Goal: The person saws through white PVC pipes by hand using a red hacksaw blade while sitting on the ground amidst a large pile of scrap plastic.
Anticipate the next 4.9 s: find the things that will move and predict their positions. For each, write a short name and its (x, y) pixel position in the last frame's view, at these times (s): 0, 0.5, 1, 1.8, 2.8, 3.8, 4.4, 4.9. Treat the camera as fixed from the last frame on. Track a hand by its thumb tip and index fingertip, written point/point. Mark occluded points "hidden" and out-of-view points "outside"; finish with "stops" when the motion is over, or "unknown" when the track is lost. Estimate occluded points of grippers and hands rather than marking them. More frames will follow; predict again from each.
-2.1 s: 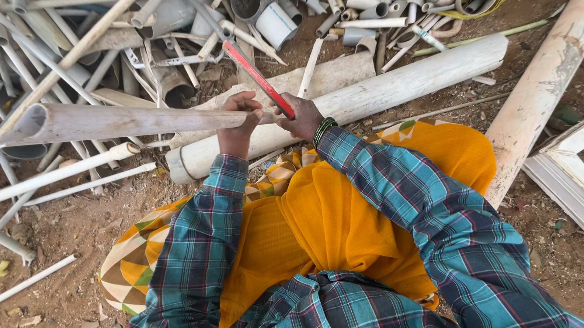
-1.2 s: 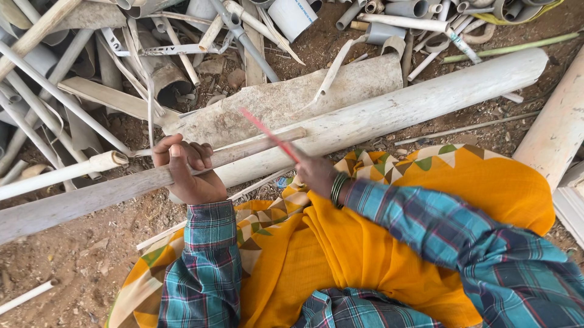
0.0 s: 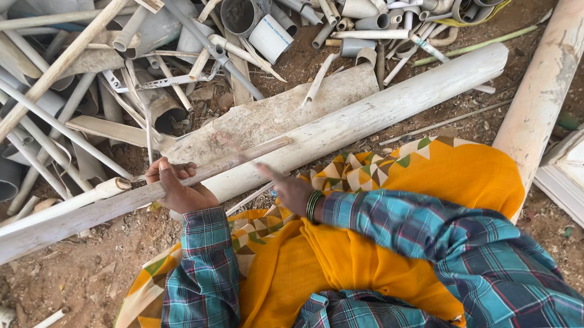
long greyish-white PVC pipe: (132, 199) (134, 197) (138, 203) (141, 199) (138, 208) (164, 200) (165, 197) (159, 202)
red hacksaw blade: (245, 157) (239, 165) (271, 148) (246, 156) (290, 140) (259, 145) (231, 150) (256, 147)
left hand: (161, 164)/(163, 166) (171, 164)/(172, 159) (174, 167)/(175, 161) (178, 167)/(178, 162) (163, 171)/(165, 174) (183, 170)/(182, 170) (176, 171)/(177, 173) (169, 175)/(170, 177)
right hand: (284, 184)/(271, 158) (280, 184)/(266, 158) (289, 173)/(280, 150) (275, 169)/(260, 148) (295, 166)/(285, 142) (277, 166)/(267, 151) (264, 170)/(257, 151) (276, 169)/(268, 151)

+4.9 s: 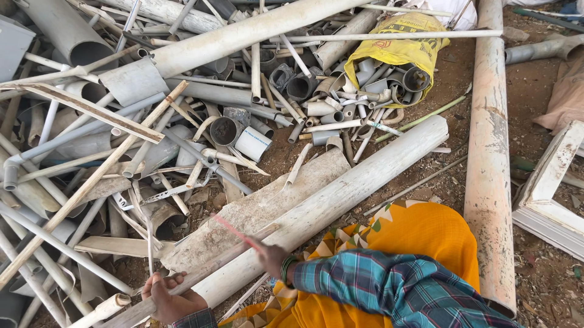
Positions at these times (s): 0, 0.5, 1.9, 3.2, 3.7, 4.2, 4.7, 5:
long greyish-white PVC pipe: (144, 308) (146, 309) (157, 301) (144, 278) (130, 288) (141, 301) (143, 291) (146, 291)
red hacksaw blade: (239, 234) (253, 230) (279, 219) (251, 199) (247, 211) (265, 208) (280, 207) (241, 217)
left hand: (156, 277)/(156, 279) (156, 276)/(155, 277) (175, 267)/(173, 268) (183, 236)/(181, 237) (179, 241)/(177, 242) (181, 242)/(182, 243) (191, 239)/(192, 241) (192, 238)/(192, 238)
right hand: (261, 252)/(251, 236) (269, 250)/(263, 232) (286, 240)/(281, 221) (282, 213)/(275, 214) (271, 230)/(267, 231) (281, 223)/(279, 219) (291, 222)/(287, 217) (271, 233)/(269, 233)

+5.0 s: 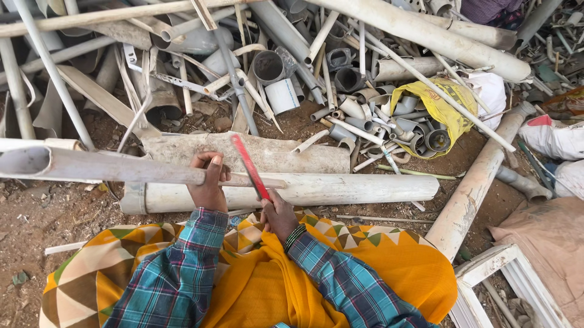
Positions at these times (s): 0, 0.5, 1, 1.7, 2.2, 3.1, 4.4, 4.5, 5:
long greyish-white PVC pipe: (146, 170) (143, 178) (140, 180) (149, 170) (145, 172) (146, 169) (138, 168) (134, 167) (142, 171)
red hacksaw blade: (251, 169) (268, 175) (282, 177) (250, 170) (236, 171) (253, 164) (233, 169) (261, 173) (266, 181)
left hand: (218, 157)/(216, 157) (194, 159)/(193, 163) (190, 158)/(189, 161) (203, 158)/(202, 159) (192, 155)/(191, 156) (194, 157)/(185, 153) (209, 160)/(210, 158) (202, 159)/(203, 157) (188, 158)/(186, 160)
right hand: (267, 202)/(263, 200) (273, 202)/(272, 198) (283, 201)/(285, 195) (266, 203)/(264, 200) (262, 201)/(260, 196) (267, 194)/(264, 193) (248, 203)/(249, 198) (263, 202)/(264, 196) (265, 205)/(264, 205)

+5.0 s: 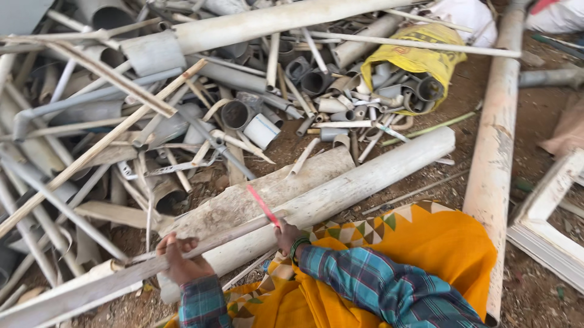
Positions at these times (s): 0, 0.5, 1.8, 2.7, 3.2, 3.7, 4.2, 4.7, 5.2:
long greyish-white PVC pipe: (137, 272) (149, 272) (187, 237) (114, 277) (117, 286) (116, 286) (94, 287) (121, 264) (116, 276)
red hacksaw blade: (265, 207) (275, 211) (236, 240) (226, 210) (233, 205) (254, 205) (248, 211) (245, 210) (258, 200)
left hand: (171, 238)/(171, 240) (170, 240)/(171, 241) (165, 225)/(166, 229) (172, 241)/(183, 226) (178, 250)/(189, 232) (179, 249)/(190, 233) (140, 249)/(150, 231) (173, 250)/(187, 229) (155, 254)/(172, 233)
right hand: (274, 229)/(275, 228) (280, 229)/(280, 227) (259, 253)/(262, 248) (252, 230)/(253, 236) (251, 226)/(253, 223) (261, 220)/(261, 217) (261, 226)/(265, 222) (256, 227)/(259, 230) (264, 222)/(264, 222)

